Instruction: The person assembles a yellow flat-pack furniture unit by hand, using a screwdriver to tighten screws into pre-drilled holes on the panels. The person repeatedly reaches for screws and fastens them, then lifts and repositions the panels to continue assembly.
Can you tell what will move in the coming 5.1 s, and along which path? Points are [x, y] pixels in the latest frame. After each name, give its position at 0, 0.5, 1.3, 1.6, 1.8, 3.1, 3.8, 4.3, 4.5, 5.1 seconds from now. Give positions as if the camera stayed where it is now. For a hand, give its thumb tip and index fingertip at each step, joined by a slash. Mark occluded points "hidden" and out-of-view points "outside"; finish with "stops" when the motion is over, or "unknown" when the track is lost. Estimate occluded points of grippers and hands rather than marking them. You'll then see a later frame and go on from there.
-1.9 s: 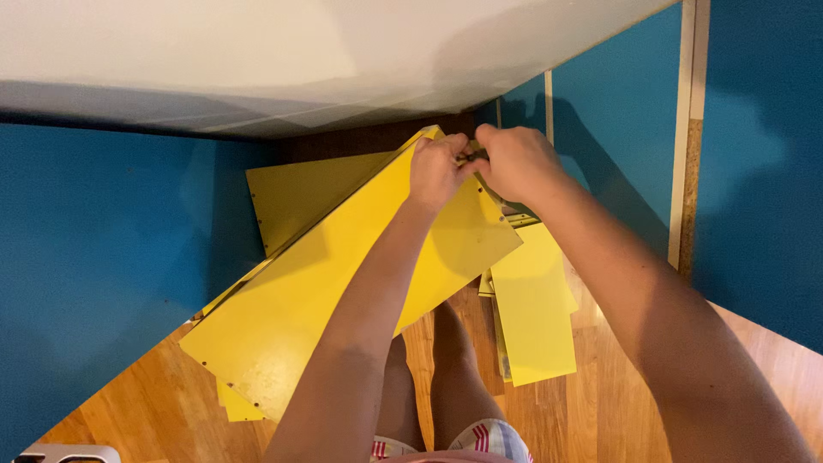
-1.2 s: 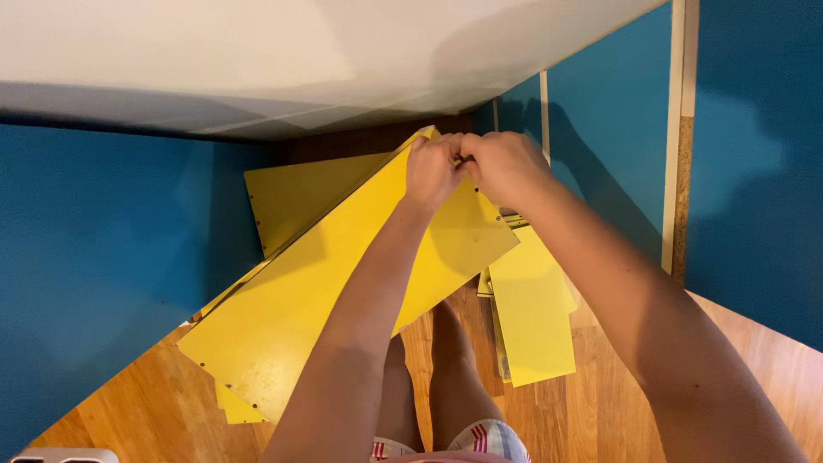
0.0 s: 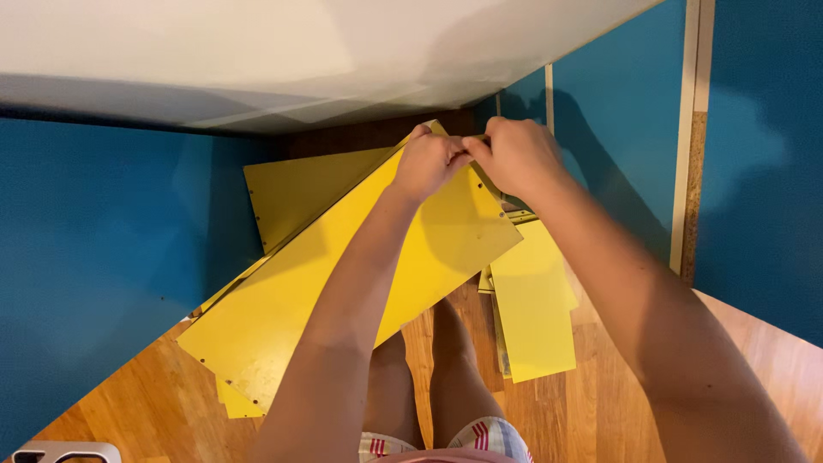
right hand: [471, 145]/[495, 148] [489, 164]/[483, 156] [467, 159]/[470, 147] [476, 147]/[482, 142] [483, 159]/[474, 158] [473, 158]/[468, 152] [463, 156]/[467, 136] [474, 152]/[460, 144] [460, 158]/[477, 141] [466, 168]/[468, 142]

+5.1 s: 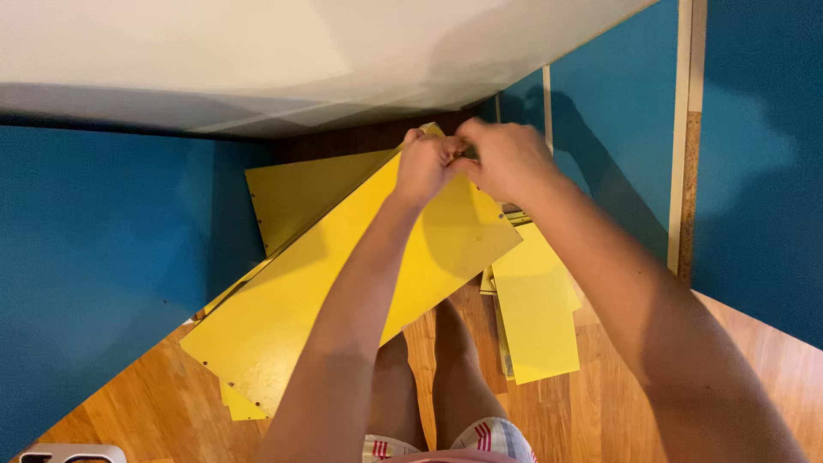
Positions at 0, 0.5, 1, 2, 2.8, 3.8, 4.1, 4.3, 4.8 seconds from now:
small black-handled screwdriver: [468, 150] hidden hidden [436, 143] [484, 131] [479, 161] [482, 154] [465, 158] [470, 158]
left hand: [465, 166]/[461, 154] [461, 159]/[461, 153] [466, 162]/[466, 151] [436, 165]/[439, 169] [474, 149]/[471, 131] [480, 172]/[485, 149] [480, 165]/[475, 151] [483, 168]/[485, 149] [474, 166]/[475, 152]
right hand: [465, 168]/[467, 143] [473, 157]/[464, 151] [476, 158]/[466, 155] [464, 156]/[461, 143] [485, 133]/[492, 120] [482, 165]/[482, 154] [484, 161]/[507, 159] [482, 162]/[476, 158] [470, 165]/[463, 146]

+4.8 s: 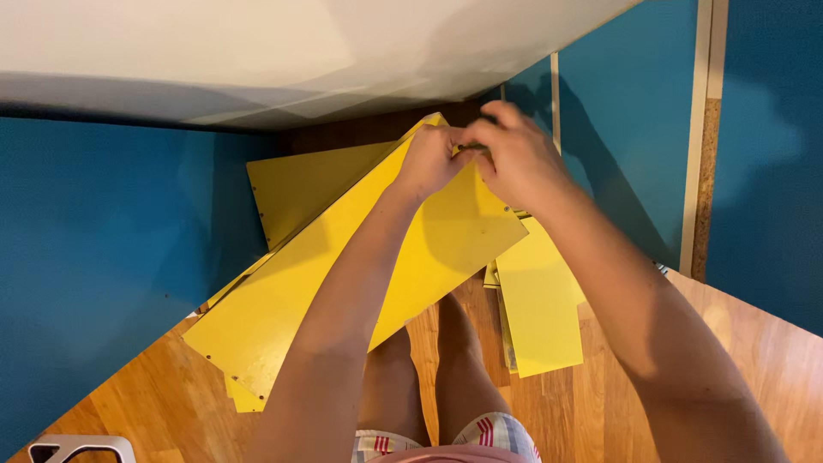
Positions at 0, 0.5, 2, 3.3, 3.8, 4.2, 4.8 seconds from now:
small black-handled screwdriver: [473, 147] [474, 143] [528, 169] [483, 145] [475, 145] stops
left hand: [476, 155]/[478, 141] [473, 155]/[472, 142] [448, 137]/[449, 130] [453, 152]/[452, 142] [456, 154]/[452, 146] [458, 152]/[453, 146] [463, 148]/[457, 144]
right hand: [473, 152]/[466, 133] [482, 146]/[501, 137] [520, 167]/[529, 160] [485, 149]/[490, 136] [482, 148]/[477, 132] [493, 145]/[499, 136] [476, 160]/[467, 140]

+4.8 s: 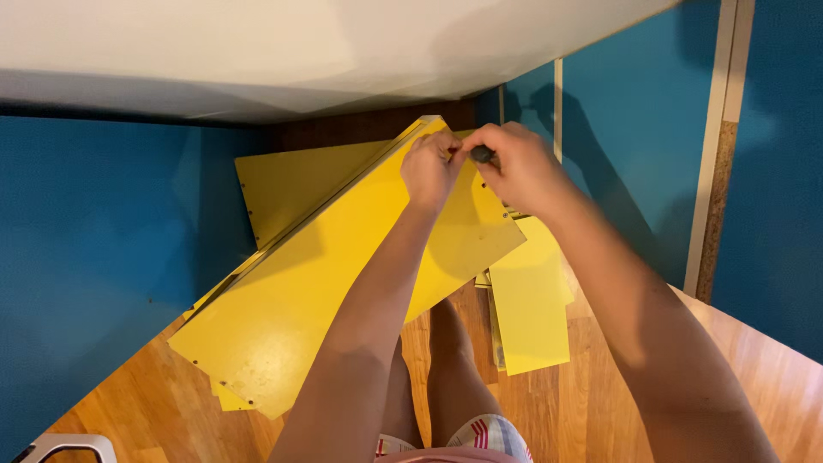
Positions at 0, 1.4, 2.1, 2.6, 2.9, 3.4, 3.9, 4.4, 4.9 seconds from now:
small black-handled screwdriver: [480, 153] outside [777, 459] [560, 254] [541, 214] [535, 207] [528, 193] [527, 197] [530, 204]
dark metal screw: [453, 150] outside hidden hidden hidden hidden hidden hidden hidden
left hand: [464, 151]/[458, 146] outside [655, 385]/[677, 375] [485, 238]/[488, 224] [476, 250]/[488, 214] [482, 252]/[497, 211] [485, 251]/[502, 209] stops
right hand: [481, 164]/[471, 144] outside [766, 440]/[745, 429] [554, 260]/[555, 250] [542, 220]/[541, 208] [538, 217]/[542, 210] [535, 198]/[539, 208] [540, 216]/[546, 218] [530, 203]/[527, 213]

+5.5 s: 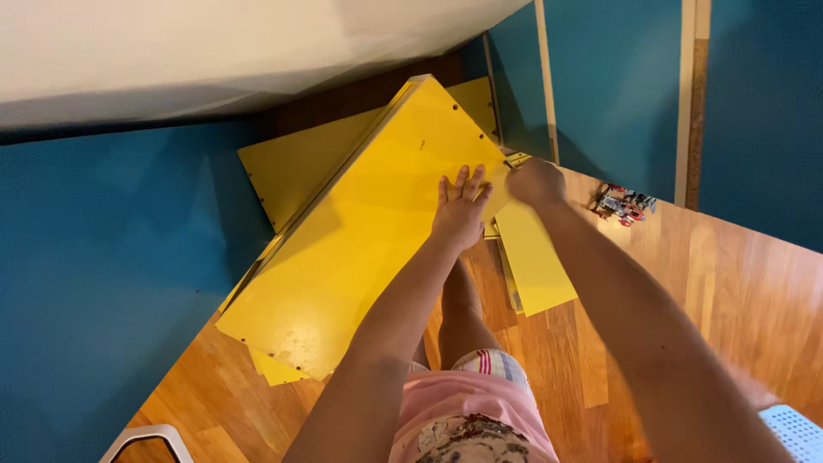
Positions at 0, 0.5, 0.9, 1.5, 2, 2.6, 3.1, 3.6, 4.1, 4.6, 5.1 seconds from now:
small black-handled screwdriver: [513, 166] [511, 164] [517, 165] [526, 168] [514, 165] [516, 163] [598, 269] outside outside outside outside
left hand: [481, 224]/[488, 184] [481, 223]/[488, 184] [483, 227]/[487, 185] [483, 227]/[490, 185] [481, 226]/[487, 184] [479, 223]/[483, 185] [565, 203]/[573, 210] outside outside outside outside
right hand: [512, 183]/[514, 184] [522, 179]/[528, 172] [518, 178]/[521, 177] [528, 163]/[524, 170] [524, 179]/[531, 177] [529, 180]/[529, 176] [582, 270]/[587, 253] outside outside outside outside

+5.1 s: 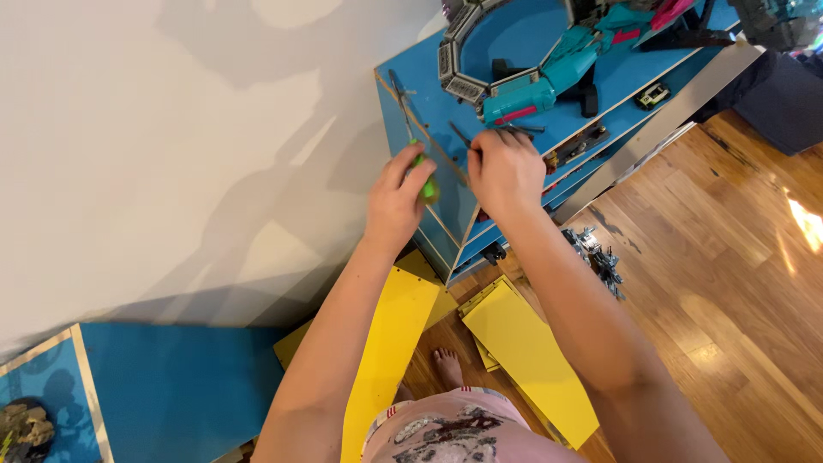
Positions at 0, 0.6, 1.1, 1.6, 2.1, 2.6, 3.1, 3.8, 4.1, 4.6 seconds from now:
small black-handled screwdriver: [465, 139] [502, 124] hidden hidden hidden hidden hidden hidden hidden hidden
long green-handled screwdriver: [418, 157] [395, 238] [410, 245] [413, 236] [416, 240] [426, 251] [430, 253] [428, 252] [428, 251] [439, 253]
left hand: [419, 187]/[433, 163] [411, 242]/[402, 223] [422, 247]/[415, 234] [421, 247]/[416, 233] [424, 253]/[421, 239] [400, 268]/[394, 254] [426, 268]/[426, 249] [438, 267]/[439, 255] [404, 266]/[408, 252] [410, 273]/[413, 261]
right hand: [473, 148]/[478, 144] [455, 242]/[450, 231] [411, 243]/[410, 228] [414, 241]/[415, 228] [418, 247]/[421, 236] [447, 254]/[452, 254] [453, 262]/[457, 260] [436, 270]/[440, 268] [456, 262]/[458, 264] [453, 257]/[456, 259]

